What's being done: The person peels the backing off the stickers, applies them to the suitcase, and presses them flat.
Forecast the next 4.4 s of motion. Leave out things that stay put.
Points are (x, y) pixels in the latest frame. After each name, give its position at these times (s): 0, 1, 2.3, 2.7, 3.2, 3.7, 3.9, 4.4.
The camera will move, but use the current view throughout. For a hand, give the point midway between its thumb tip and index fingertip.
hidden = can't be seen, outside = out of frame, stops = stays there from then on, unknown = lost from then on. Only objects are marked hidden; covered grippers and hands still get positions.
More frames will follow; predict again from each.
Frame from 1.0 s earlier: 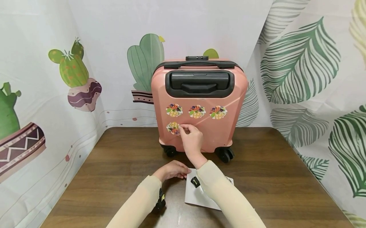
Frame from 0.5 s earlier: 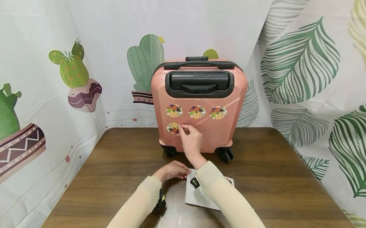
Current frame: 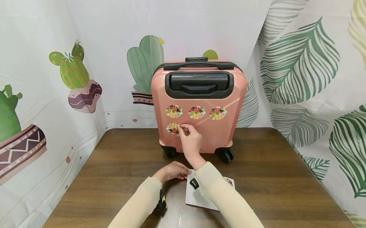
right hand: (179, 126) (171, 135) (190, 157) (198, 163) (207, 170) (211, 174) (212, 175) (214, 177)

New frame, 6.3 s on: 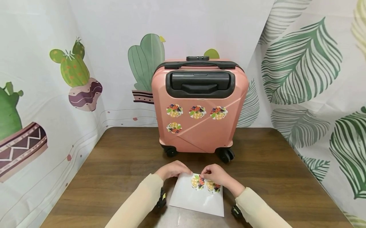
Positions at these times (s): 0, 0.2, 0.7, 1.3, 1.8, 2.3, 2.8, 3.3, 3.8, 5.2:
right hand: (202, 178) (201, 177) (198, 175) (194, 176) stops

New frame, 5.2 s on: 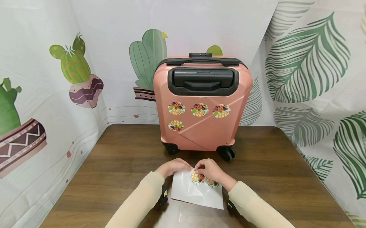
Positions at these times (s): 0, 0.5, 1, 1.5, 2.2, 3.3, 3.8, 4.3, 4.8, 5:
colorful fruit sticker: (198, 178) (200, 178) (199, 178) (200, 178) (199, 178) (201, 179) (203, 180) stops
right hand: (196, 172) (197, 173) (198, 173) (199, 173) (199, 173) (203, 178) (204, 179) stops

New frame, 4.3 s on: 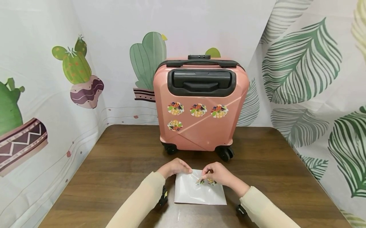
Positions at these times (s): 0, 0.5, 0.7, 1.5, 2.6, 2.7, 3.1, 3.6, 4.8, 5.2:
colorful fruit sticker: (202, 179) (203, 179) (204, 180) (204, 168) (195, 140) (195, 138) (196, 132) (196, 129) stops
right hand: (204, 179) (204, 178) (205, 177) (208, 164) (203, 139) (203, 137) (204, 132) (203, 128) stops

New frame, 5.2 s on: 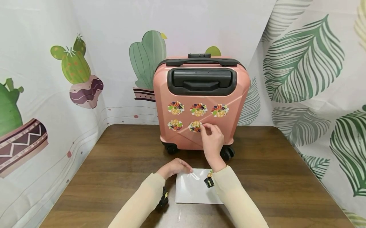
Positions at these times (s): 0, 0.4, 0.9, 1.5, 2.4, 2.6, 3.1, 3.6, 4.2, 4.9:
right hand: (203, 125) (202, 125) (198, 128) (196, 140) (211, 153) (212, 157) (216, 164) (215, 168) (215, 171) (214, 174)

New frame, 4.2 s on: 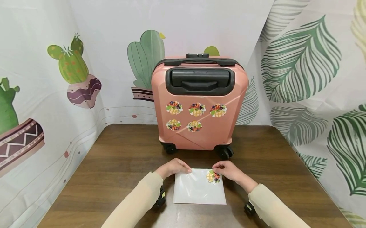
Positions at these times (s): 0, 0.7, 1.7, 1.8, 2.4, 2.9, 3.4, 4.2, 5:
white sticker backing sheet: (199, 187) (198, 188) (190, 189) stops
colorful fruit sticker: (213, 177) (212, 179) (204, 179) stops
right hand: (214, 171) (212, 174) (204, 173) (203, 172) (200, 173) stops

